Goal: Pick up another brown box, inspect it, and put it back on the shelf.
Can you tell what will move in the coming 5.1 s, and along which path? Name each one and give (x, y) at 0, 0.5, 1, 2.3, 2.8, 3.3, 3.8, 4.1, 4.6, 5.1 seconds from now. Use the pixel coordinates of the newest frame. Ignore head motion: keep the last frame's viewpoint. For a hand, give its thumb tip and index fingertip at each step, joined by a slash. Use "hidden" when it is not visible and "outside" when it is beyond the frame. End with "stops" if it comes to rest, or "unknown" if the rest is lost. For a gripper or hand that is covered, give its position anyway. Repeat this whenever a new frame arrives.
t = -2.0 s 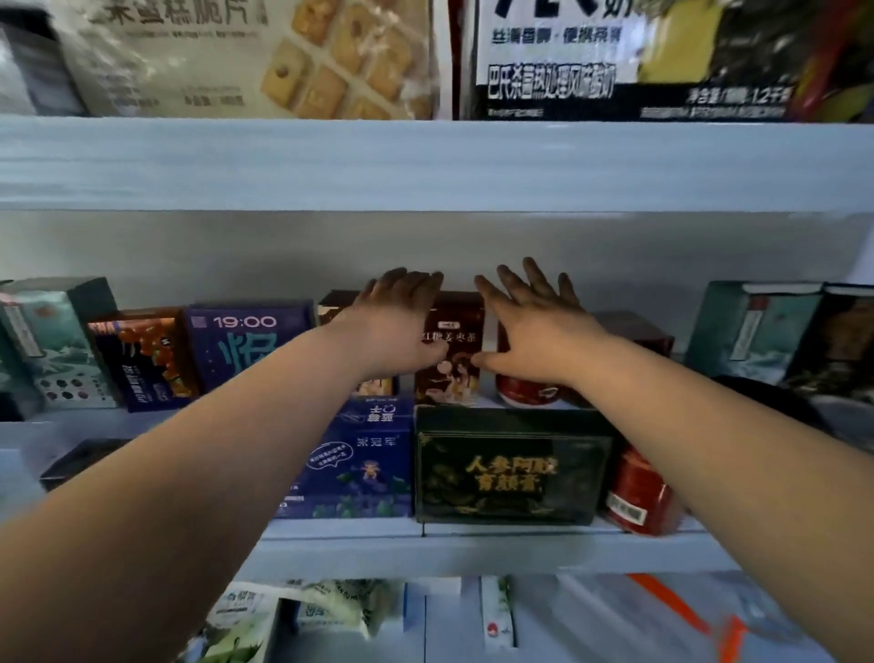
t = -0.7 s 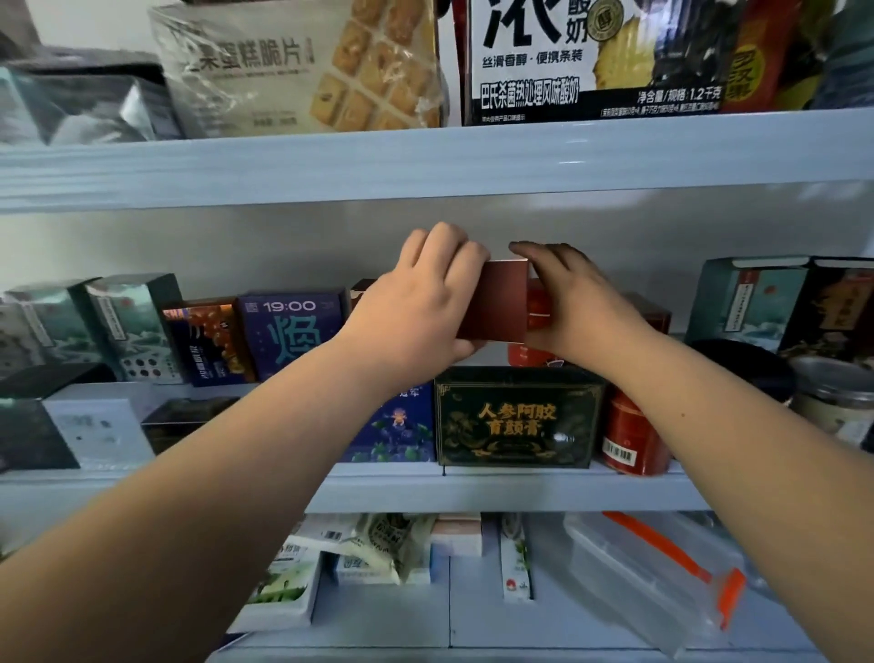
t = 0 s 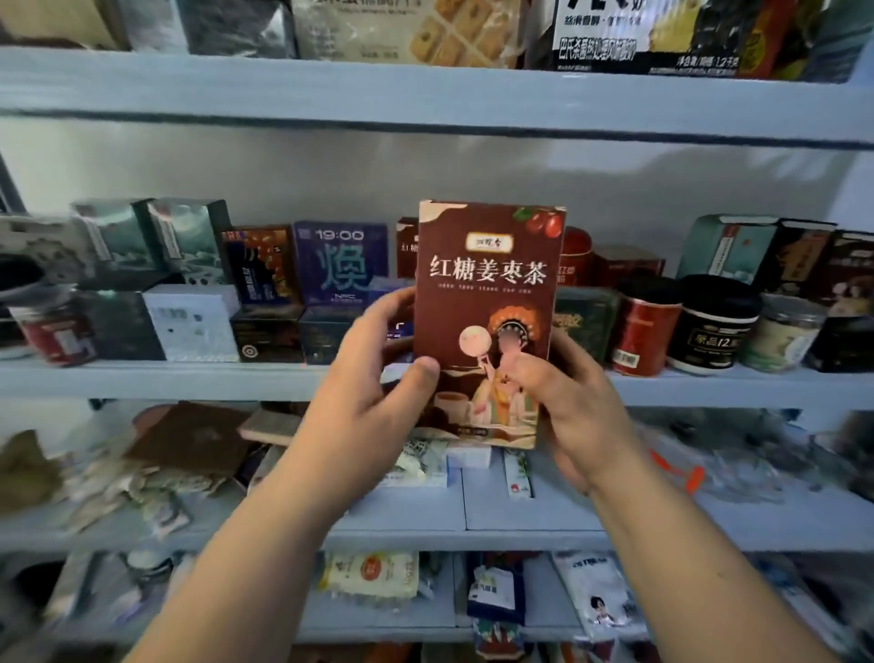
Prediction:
brown ginger tea box: (483, 325) (380, 438) (363, 465) (331, 485) (314, 493) (311, 517) (313, 493) (348, 502) (330, 489) (352, 486)
left hand: (433, 356)/(428, 292) (324, 456)/(323, 421) (300, 491)/(309, 456) (293, 533)/(339, 511) (292, 516)/(302, 489) (268, 507)/(275, 472) (266, 503)/(271, 462) (367, 586)/(322, 498) (329, 559)/(302, 485) (369, 545)/(351, 484)
right hand: (500, 366)/(496, 325) (446, 435)/(406, 438) (409, 453)/(385, 456) (349, 481)/(363, 442) (356, 542)/(358, 447) (358, 540)/(368, 459) (357, 544)/(374, 455) (345, 506)/(397, 452) (389, 499)/(373, 440) (380, 536)/(375, 454)

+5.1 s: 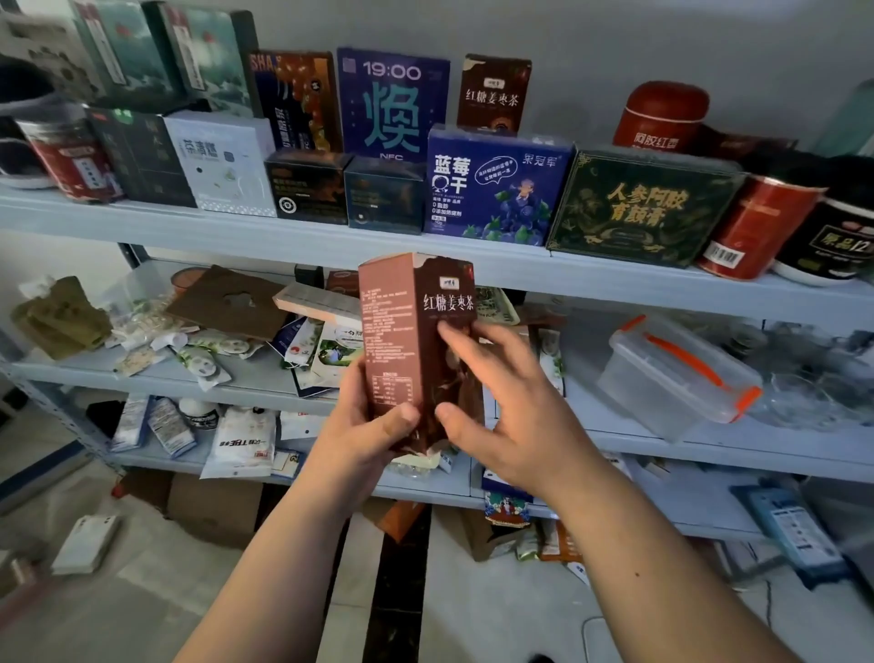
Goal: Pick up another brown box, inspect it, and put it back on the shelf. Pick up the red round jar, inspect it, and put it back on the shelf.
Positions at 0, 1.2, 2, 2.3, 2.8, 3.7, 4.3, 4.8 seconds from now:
brown ginger tea box: (419, 349) (725, 292) (767, 41) (650, 65) (589, 127) stops
red round jar: (658, 131) (658, 131) (658, 131) (658, 131) (658, 131) (658, 131) (654, 157) (644, 162)
left hand: (432, 411)/(406, 353) (719, 348)/(648, 279) (668, 110)/(653, 13) (639, 106)/(588, 84) (630, 126)/(599, 116) (667, 110)/(619, 117) (715, 117)/(705, 91) (697, 146)/(695, 94)
right hand: (444, 404)/(440, 321) (782, 315)/(787, 202) (777, 105)/outside (673, 92)/outside (591, 123)/(587, 78) (648, 120)/(648, 43) (745, 143)/(739, 89) (760, 145)/(747, 104)

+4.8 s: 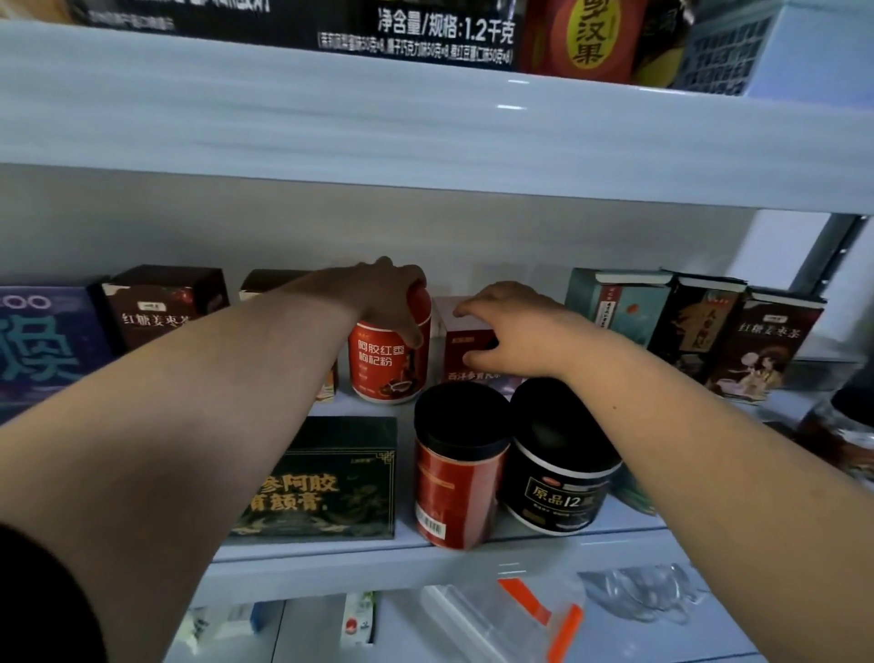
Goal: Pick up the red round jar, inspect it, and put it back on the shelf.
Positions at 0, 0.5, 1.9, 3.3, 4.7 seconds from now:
red round jar: (389, 353) (409, 301) outside outside outside
red jar lid: (403, 299) (417, 272) (553, 505) (562, 536) (680, 623)
left hand: (419, 346)/(420, 283) (432, 335)/(447, 234) outside outside outside
right hand: (464, 356)/(454, 304) (464, 330)/(462, 258) outside/(664, 641) outside outside

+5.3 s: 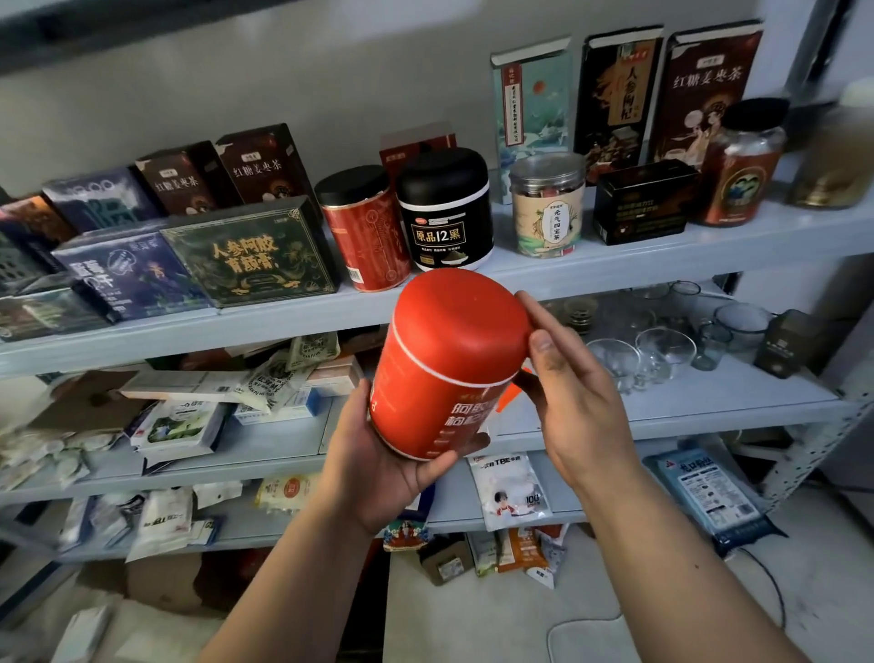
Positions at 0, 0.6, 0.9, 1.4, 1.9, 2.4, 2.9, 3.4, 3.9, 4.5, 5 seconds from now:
red round jar: (441, 379) (414, 386) (418, 393) (412, 398) (417, 404) (416, 407) (400, 415) (407, 424) (394, 420) stops
red jar lid: (460, 324) (463, 352) (492, 378) (480, 384) (483, 387) (487, 386) (533, 357) (493, 375) (480, 384) (457, 407) (463, 411)
left hand: (383, 373)/(448, 381) (358, 382)/(399, 367) (370, 402)/(371, 351) (356, 397)/(383, 369) (366, 398)/(383, 372) (364, 396)/(391, 380) (338, 413)/(399, 399) (347, 414)/(401, 401) (331, 413)/(386, 397) (326, 394)/(378, 393) (318, 398)/(366, 393)
right hand: (531, 328)/(520, 289) (482, 356)/(480, 303) (464, 362)/(469, 314) (469, 392)/(466, 304) (464, 396)/(461, 313) (453, 414)/(460, 317) (534, 344)/(513, 282) (457, 418)/(470, 302) (448, 435)/(455, 309) (427, 454)/(426, 346) (444, 462)/(430, 331)

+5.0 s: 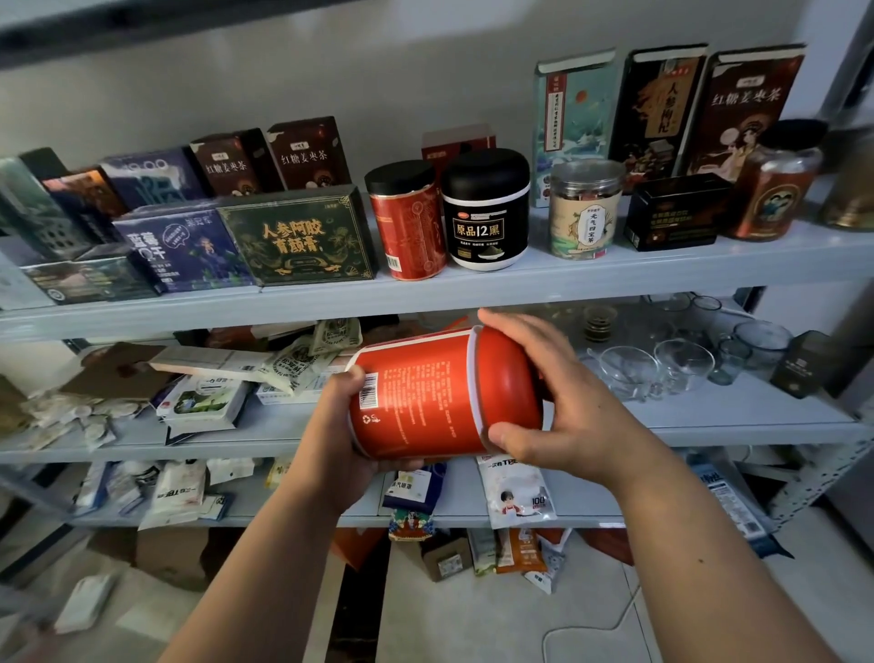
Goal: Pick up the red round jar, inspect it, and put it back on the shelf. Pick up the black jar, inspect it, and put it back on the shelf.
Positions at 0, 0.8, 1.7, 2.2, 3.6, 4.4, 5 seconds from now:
red round jar: (432, 394) (416, 391) (428, 383) (470, 387) (296, 79) (378, 171) (383, 161)
red jar lid: (508, 387) (489, 378) (498, 360) (487, 323) (322, 66) (370, 135) (377, 129)
left hand: (366, 370)/(404, 372) (350, 373)/(390, 374) (364, 371)/(396, 363) (415, 358)/(436, 371) (314, 128)/(264, 54) (322, 168)/(335, 141) (342, 168)/(340, 138)
right hand: (490, 431)/(480, 312) (480, 407)/(475, 304) (487, 383)/(497, 292) (487, 376)/(520, 288) (318, 142)/(274, 3) (352, 164)/(345, 104) (352, 137)/(343, 86)

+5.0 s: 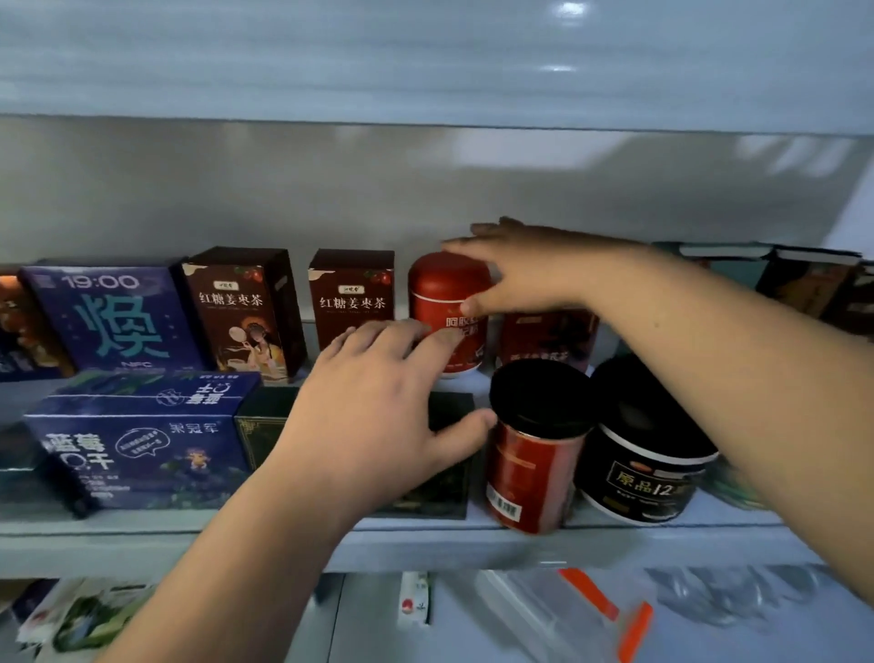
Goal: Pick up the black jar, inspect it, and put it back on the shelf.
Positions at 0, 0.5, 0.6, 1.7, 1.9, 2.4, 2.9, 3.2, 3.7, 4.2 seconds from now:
black jar with white base: (645, 448) (645, 448) (653, 440) (749, 470) (813, 543) (766, 595) (685, 613) outside outside outside
left hand: (495, 403)/(459, 324) (722, 437)/(660, 349) (756, 452)/(701, 352) outside outside outside/(768, 566) outside/(625, 606) outside/(613, 654) outside outside
right hand: (453, 305)/(438, 232) (738, 402)/(684, 322) (749, 436)/(704, 353) outside outside outside/(833, 576) outside outside outside outside

